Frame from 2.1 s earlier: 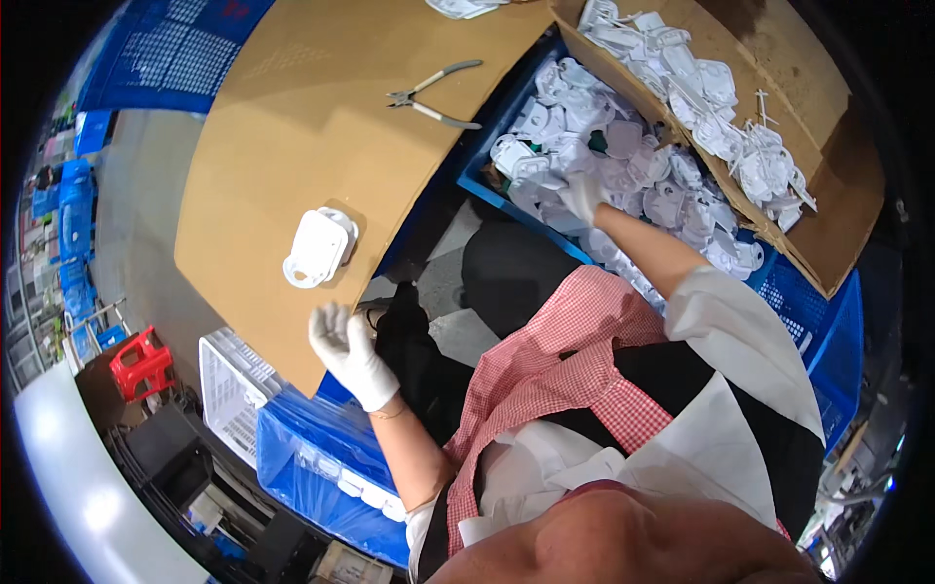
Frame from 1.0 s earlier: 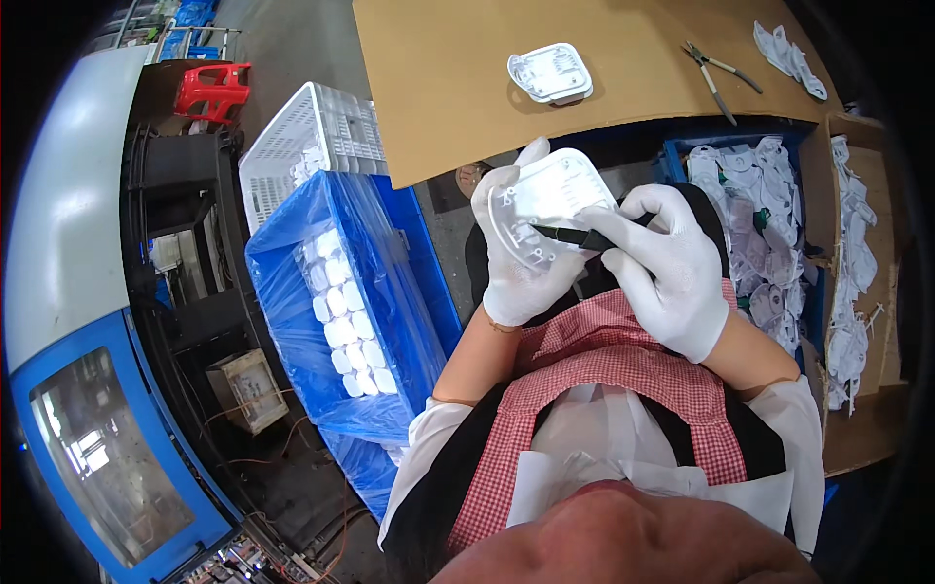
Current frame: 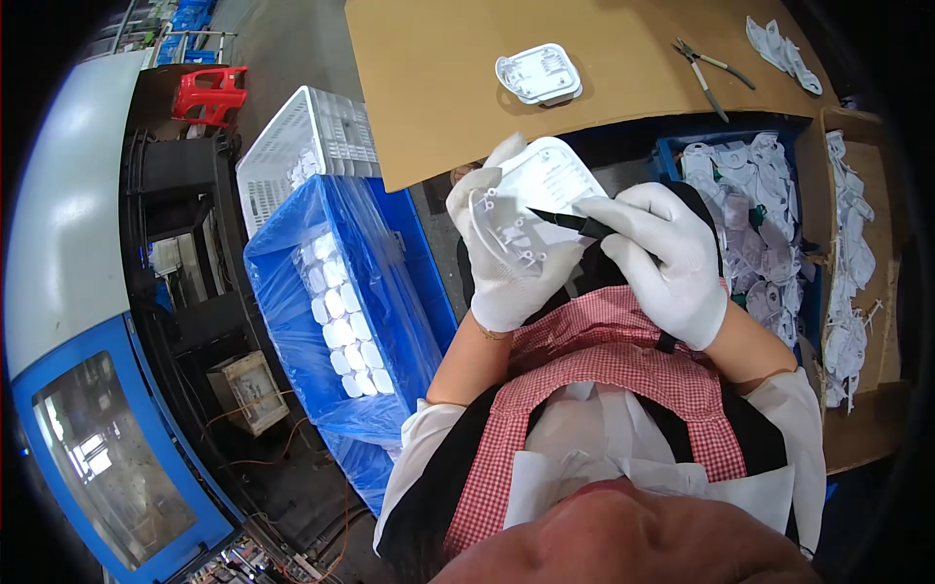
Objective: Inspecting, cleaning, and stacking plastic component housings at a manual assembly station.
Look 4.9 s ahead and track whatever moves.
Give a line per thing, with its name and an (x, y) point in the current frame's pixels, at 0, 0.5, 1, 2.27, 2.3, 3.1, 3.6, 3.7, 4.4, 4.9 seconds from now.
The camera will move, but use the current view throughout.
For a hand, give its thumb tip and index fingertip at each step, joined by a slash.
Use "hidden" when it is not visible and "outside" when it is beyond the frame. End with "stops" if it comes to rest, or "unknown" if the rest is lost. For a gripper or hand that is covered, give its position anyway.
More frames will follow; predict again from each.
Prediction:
black trimming knife: (579, 225) (578, 235) (598, 235) (591, 47) (593, 49) (716, 250) (719, 229) (682, 258) (637, 199) (657, 179)
white plastic housing: (536, 204) (543, 201) (522, 192) (535, 73) (538, 74) (534, 68) stops
white plastic housing: hidden hidden hidden hidden hidden hidden (668, 180) (616, 196) (576, 219) (567, 214)
left hand: (588, 242)/(502, 170) (596, 244)/(504, 173) (603, 246)/(477, 187) (560, 124)/(492, 59) (560, 122)/(493, 60) (493, 105)/(438, 73) (668, 282)/(585, 128) (632, 261)/(570, 122) (540, 236)/(573, 156) (582, 231)/(533, 134)
right hand: (614, 244)/(594, 209) (620, 251)/(594, 218) (633, 250)/(613, 222) (570, 57)/(563, 57) (571, 57)/(566, 59) (703, 250)/(712, 243) (691, 219)/(699, 199) (658, 234)/(654, 215) (594, 213)/(585, 182) (621, 203)/(596, 174)

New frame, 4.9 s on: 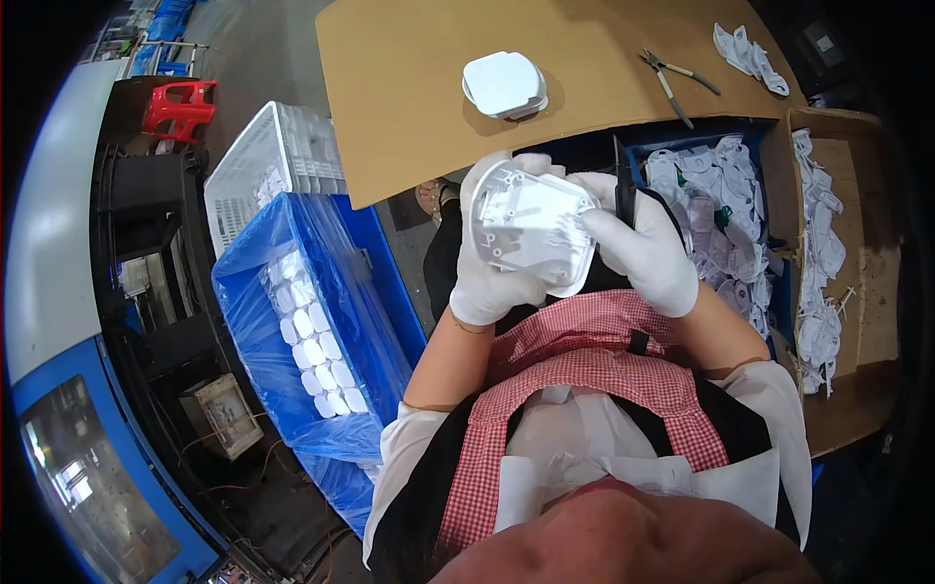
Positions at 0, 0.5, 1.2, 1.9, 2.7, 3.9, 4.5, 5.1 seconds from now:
black trimming knife: (624, 190) (554, 238) (550, 234) (548, 227) (590, 200) (617, 159) (550, 77) (569, 101)
white plastic housing: (535, 228) (519, 210) (512, 204) (506, 201) (539, 212) (525, 165) (493, 83) (497, 82)
left hand: (551, 244)/(500, 149) (588, 266)/(466, 159) (596, 264)/(456, 163) (581, 240)/(449, 167) (611, 270)/(521, 172) (569, 188)/(514, 112) (517, 120)/(450, 62) (507, 130)/(447, 62)
right hand: (588, 215)/(563, 187) (596, 260)/(561, 211) (584, 257)/(558, 210) (579, 252)/(555, 208) (570, 227)/(560, 211) (576, 169)/(558, 166) (532, 85)/(535, 75) (566, 104)/(566, 96)

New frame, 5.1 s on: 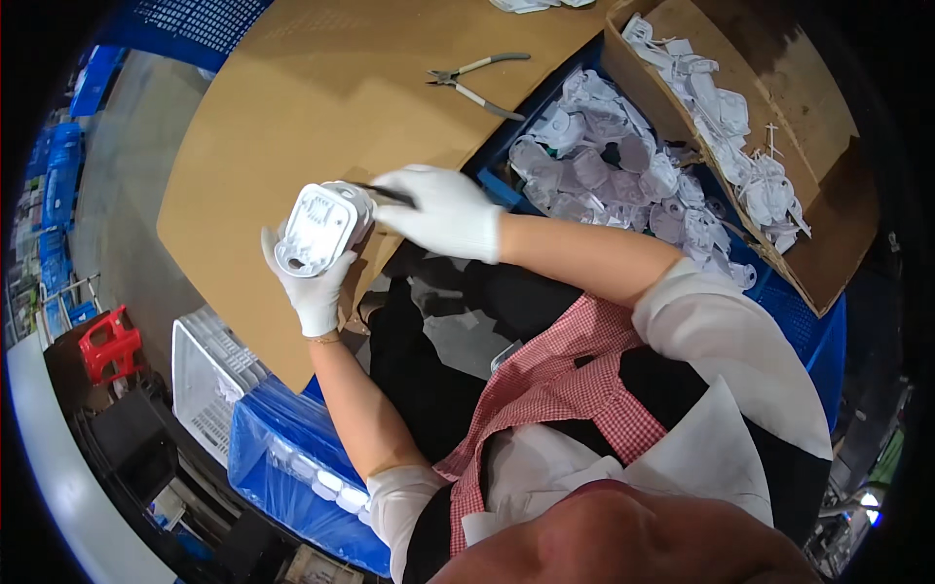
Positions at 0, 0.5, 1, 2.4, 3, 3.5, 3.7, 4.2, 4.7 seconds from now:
black trimming knife: (389, 194) hidden hidden (434, 399) (437, 395) (462, 338) (464, 333) (385, 128) (328, 142)
white plastic housing: hidden hidden hidden (393, 444) (390, 445) (391, 433) (410, 423) (320, 224) (310, 221)
left hand: (359, 253)/(270, 226) (321, 284)/(235, 278) (389, 330)/(332, 313) (463, 397)/(326, 371) (456, 393)/(334, 387) (474, 377)/(335, 375) (474, 361)/(366, 350) (380, 280)/(258, 268) (361, 248)/(282, 217)
right hand: (385, 205)/(384, 187) (580, 188)/(584, 183) (569, 181)/(580, 175) (481, 387)/(440, 381) (476, 389)/(441, 381) (468, 359)/(447, 341) (455, 385)/(447, 361) (372, 168)/(349, 171) (337, 174)/(333, 178)

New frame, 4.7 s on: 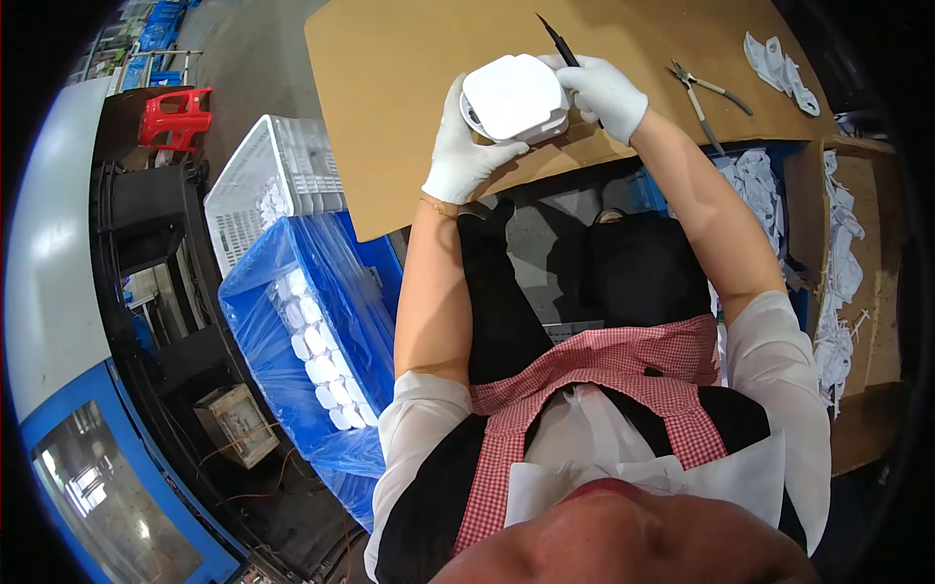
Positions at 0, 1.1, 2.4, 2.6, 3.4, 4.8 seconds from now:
black trimming knife: (562, 48) (574, 47) (775, 257) (791, 256) (599, 302) (597, 286)
white plastic housing: hidden hidden (756, 234) (746, 259) (630, 341) (622, 306)
left hand: (527, 152)/(468, 77) (530, 144)/(492, 77) (582, 268)/(542, 188) (640, 330)/(606, 199) (635, 342)/(531, 205) (623, 295)/(525, 215)
right hand: (553, 77)/(543, 78) (554, 71)/(540, 59) (759, 246)/(760, 249) (759, 250)/(740, 235) (645, 327)/(622, 285) (646, 308)/(623, 270)

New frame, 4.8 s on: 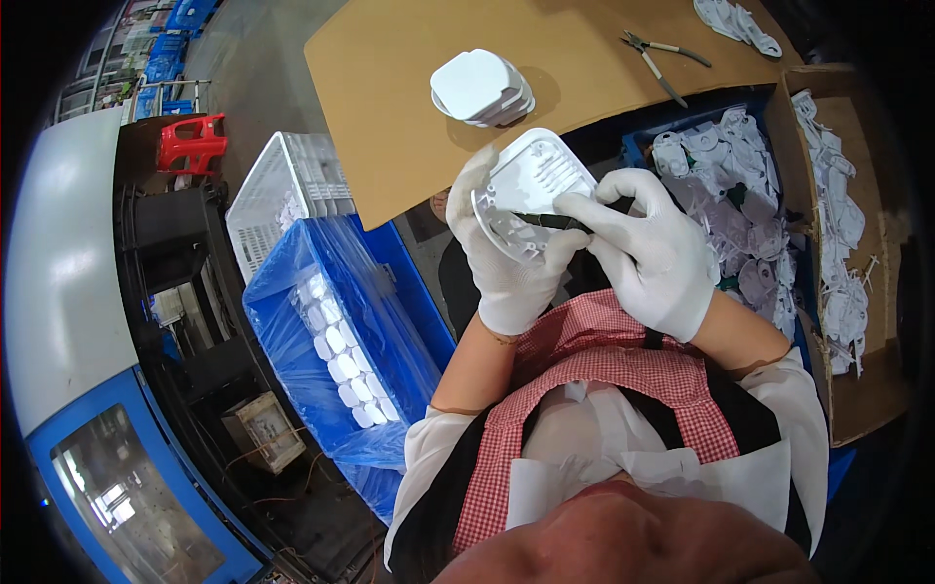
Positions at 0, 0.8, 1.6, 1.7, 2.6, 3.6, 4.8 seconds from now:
black trimming knife: (555, 220) (644, 165) (527, 83) (593, 72) hidden (687, 193) (544, 256)
white plastic housing: (532, 191) (521, 198) (469, 79) (464, 80) (454, 87) stops
white plastic housing: hidden hidden hidden hidden hidden (634, 202) (518, 226)
left hand: (588, 231)/(480, 166) (544, 216)/(485, 157) (496, 108)/(432, 68) (482, 113)/(413, 73) (493, 191)/(433, 163) (627, 277)/(646, 205) (586, 264)/(486, 196)
right hand: (610, 239)/(574, 200) (604, 195)/(589, 160) (524, 92)/(511, 64) (580, 80)/(574, 56) (668, 199)/(674, 186) (663, 205)/(652, 190) (595, 273)/(555, 232)

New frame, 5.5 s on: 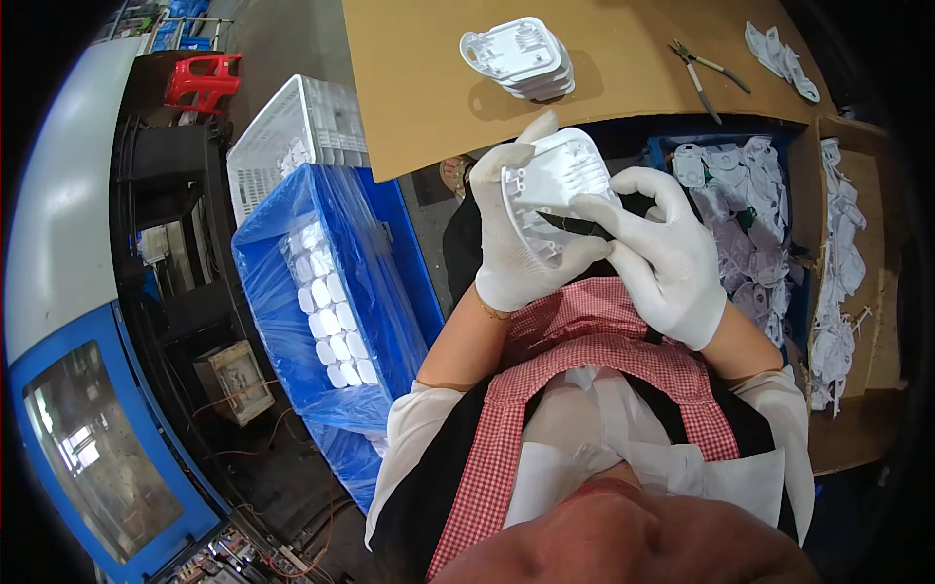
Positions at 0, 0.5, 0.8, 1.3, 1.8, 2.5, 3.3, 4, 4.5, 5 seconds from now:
black trimming knife: (579, 226) (574, 212) (590, 209) (585, 219) (589, 223) (636, 183) (627, 154) (597, 28) (585, 22) (557, 32)
white plastic housing: (557, 190) (547, 189) (547, 178) (544, 174) (543, 174) (584, 191) (569, 157) (518, 49) stops
left hand: (613, 246)/(533, 154) (617, 237)/(523, 151) (618, 257)/(515, 140) (616, 264)/(508, 141) (608, 256)/(501, 144) (615, 233)/(578, 151) (593, 170)/(549, 94) (547, 95)/(448, 38) (550, 92)/(457, 38) (550, 93)/(475, 28)
right hand: (619, 248)/(591, 205) (615, 236)/(587, 197) (622, 233)/(595, 192) (621, 238)/(593, 200) (624, 241)/(595, 207) (597, 211)/(606, 212) (584, 164)/(580, 150) (566, 34)/(551, 34) (556, 30)/(556, 30) (522, 57)/(553, 26)

